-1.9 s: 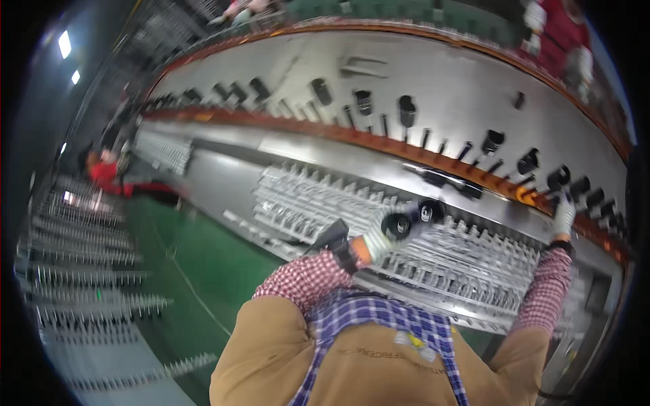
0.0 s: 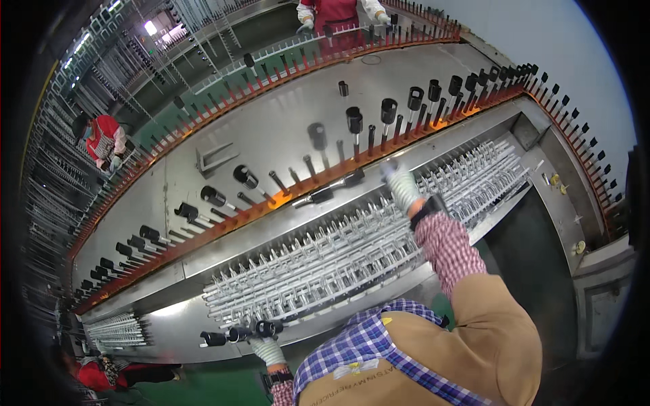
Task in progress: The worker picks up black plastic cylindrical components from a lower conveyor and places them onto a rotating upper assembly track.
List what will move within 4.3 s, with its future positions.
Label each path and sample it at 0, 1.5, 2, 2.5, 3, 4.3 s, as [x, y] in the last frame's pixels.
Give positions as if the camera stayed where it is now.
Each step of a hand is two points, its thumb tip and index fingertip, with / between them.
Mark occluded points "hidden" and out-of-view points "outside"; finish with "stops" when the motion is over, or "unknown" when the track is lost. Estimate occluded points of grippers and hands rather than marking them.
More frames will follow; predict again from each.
long metal peg rack: [381, 287] [360, 289] [382, 279] [413, 260] [441, 243] [400, 260]
black cylindrical part on stem: [238, 333] [247, 321] stops
black cylindrical part on stem: [267, 328] [275, 306] [277, 314] stops
black cylindrical part on stem: [354, 120] [311, 291] [308, 297] stops
black cylindrical part on stem: [388, 112] [330, 312] [346, 277] [344, 283] stops
black cylindrical part on stem: hidden hidden hidden [421, 101] [463, 117] [373, 262]
black cylindrical part on stem: hidden hidden hidden [448, 96] [448, 96] [404, 276]
left hand: [264, 327]/[253, 331] [299, 305]/[292, 306] [288, 298]/[294, 305] [283, 314]/[266, 320] [339, 295]/[324, 293] [346, 277]/[335, 282]
right hand: [378, 170]/[381, 167] [326, 291]/[318, 291] [343, 286]/[347, 278] [385, 207]/[382, 200] [443, 105]/[438, 113] [396, 262]/[383, 259]

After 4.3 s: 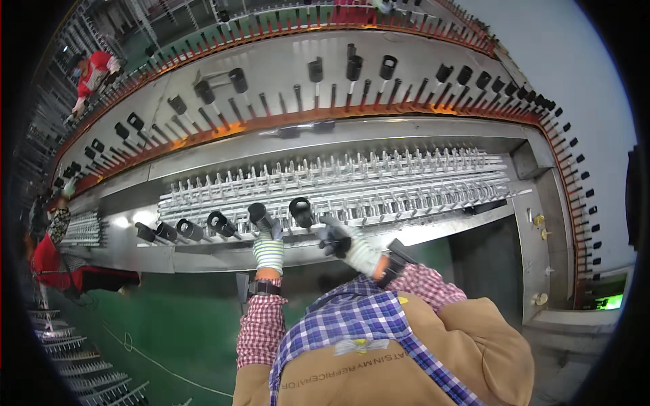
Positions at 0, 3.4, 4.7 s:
long metal peg rack: [340, 225] [375, 229] [383, 217]
black cylindrical part on stem: [337, 244] [341, 197] [341, 197]
black cylindrical part on stem: hidden [495, 95] [444, 177]
black cylindrical part on stem: hidden [513, 100] [450, 206]
left hand: [280, 226]/[269, 229] [308, 223]/[294, 226] [362, 218]/[354, 216]
right hand: [331, 223]/[320, 217] [483, 118]/[482, 117] [446, 191]/[436, 195]

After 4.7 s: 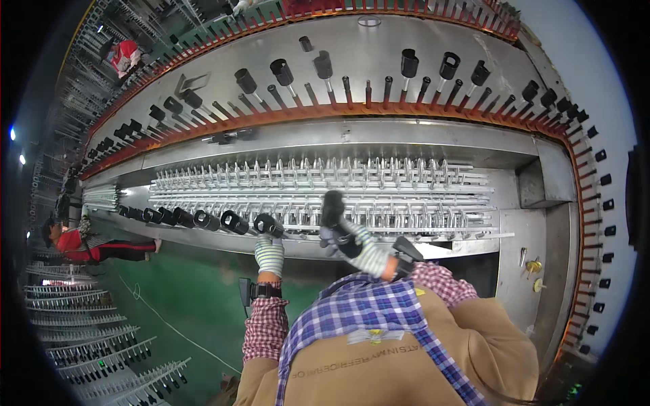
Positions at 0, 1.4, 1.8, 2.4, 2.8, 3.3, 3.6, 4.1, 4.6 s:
long metal peg rack: [305, 236] [342, 241] [357, 237] [340, 206] [333, 171] [321, 170] [331, 188] [303, 193] [308, 205]
black cylindrical part on stem: [332, 208] [300, 161] stops
black cylindrical part on stem: [346, 245] [347, 178] stops
black cylindrical part on stem: hidden [523, 95] [565, 145] [547, 162] [401, 181] [391, 190] stops
black cylindrical part on stem: hidden [541, 102] [541, 102] [547, 133] [408, 213] [451, 200] [468, 247] stops
black cylindrical part on stem: hidden hidden hidden hidden hidden hidden hidden [580, 182] [441, 262]
left hand: [275, 236]/[270, 233] [326, 247]/[315, 242] [337, 229]/[333, 229] [339, 201]/[335, 200] [358, 195]/[337, 193] [350, 196]/[344, 178] [336, 188]/[330, 190] [312, 192]/[307, 184] [312, 211]/[308, 200]
right hand: [344, 224]/[330, 227] [511, 112]/[515, 113] [559, 128]/[554, 122] [524, 150]/[514, 149] [396, 205]/[390, 200] [415, 205]/[414, 218] [434, 250]/[424, 231] [569, 184]/[568, 185] [420, 267]/[418, 272]

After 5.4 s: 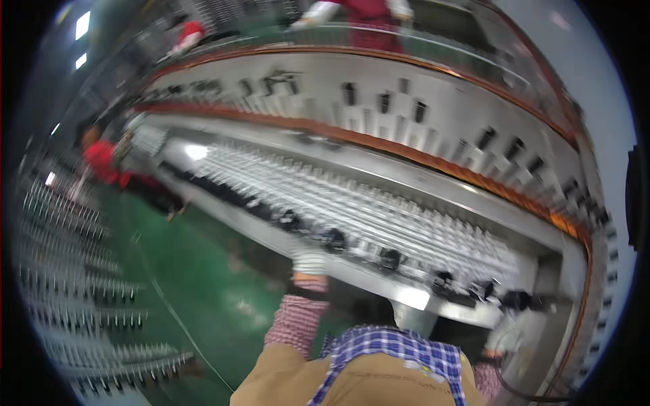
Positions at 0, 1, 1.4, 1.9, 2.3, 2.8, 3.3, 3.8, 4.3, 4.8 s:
long metal peg rack: [355, 259] [126, 370] hidden hidden hidden hidden hidden hidden hidden hidden
long metal peg rack: hidden hidden hidden hidden hidden hidden [252, 217] [263, 231] [285, 243] [255, 235]
left hand: [294, 228]/[303, 219] [212, 384]/[209, 380] outside outside outside [172, 277]/[178, 278] [190, 160]/[192, 159] [198, 147]/[202, 151] [164, 152]/[167, 156] [174, 157]/[176, 158]
right hand: [514, 313]/[523, 303] [187, 405]/[184, 403] unknown

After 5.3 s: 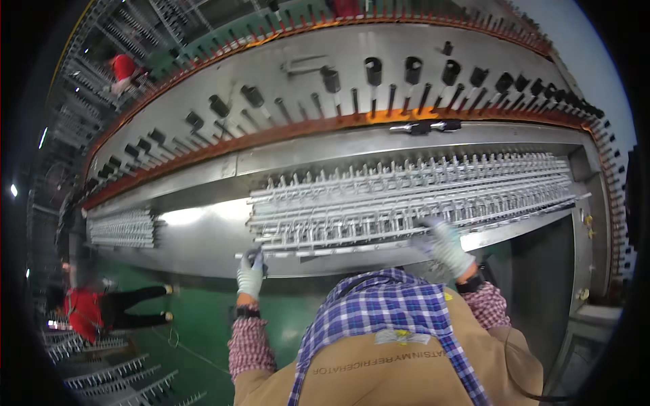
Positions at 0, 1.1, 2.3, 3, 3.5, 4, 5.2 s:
long metal peg rack: [396, 245] [396, 246] [396, 246] [396, 246] [418, 248] [447, 242] [430, 242]
black cylindrical part on stem: hidden [338, 79] [258, 265] [266, 234] stops
black cylindrical part on stem: hidden [384, 85] [273, 278] [288, 258] [314, 229] [300, 237] [300, 237]
black cylindrical part on stem: hidden hidden [502, 150] [421, 210] [369, 229] [351, 236] [351, 236]
black cylindrical part on stem: hidden hidden hidden hidden hidden [495, 88] [460, 180]
left hand: [259, 253]/[259, 254] [375, 88]/[373, 92] [278, 254]/[280, 254] [318, 247]/[315, 247] [333, 243]/[323, 245] [314, 246]/[310, 245] [364, 235]/[360, 240]
right hand: [419, 241]/[424, 223] [465, 208]/[462, 203] [478, 159]/[476, 164] [392, 227]/[393, 235] [366, 248]/[375, 234] [482, 135]/[483, 134] [460, 203]/[451, 201]

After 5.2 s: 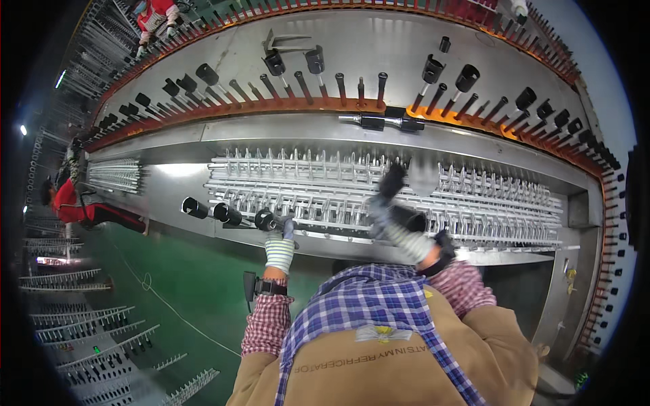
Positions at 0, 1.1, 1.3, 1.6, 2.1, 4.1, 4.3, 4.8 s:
long metal peg rack: [366, 241] [395, 246] [415, 238] [436, 245] [431, 252] [432, 243] [443, 247] [443, 252]
black cylindrical part on stem: [392, 181] [314, 226] [314, 226] [314, 226] [314, 226] [314, 226] [314, 226] hidden
black cylindrical part on stem: [408, 218] [372, 223] [367, 233] [367, 233] [367, 233] [367, 233] [367, 233] hidden
black cylindrical part on stem: hidden [512, 91] [512, 91] [489, 92] [548, 141] [442, 243] stops
black cylindrical part on stem: hidden hidden hidden hidden hidden [543, 114] [534, 111] [565, 154]
left hand: [289, 221]/[290, 224] [285, 214]/[288, 216] [279, 216]/[275, 212] [289, 235]/[272, 233] [306, 231]/[286, 228] [321, 226]/[298, 224] [357, 242]/[342, 236] [404, 242]/[400, 233]
right hand: [393, 207]/[385, 202] [359, 243]/[362, 231] [442, 190]/[439, 184] [479, 101]/[479, 103] [541, 130]/[543, 129] [518, 184]/[516, 170] [520, 122]/[518, 117] [560, 145]/[560, 143]

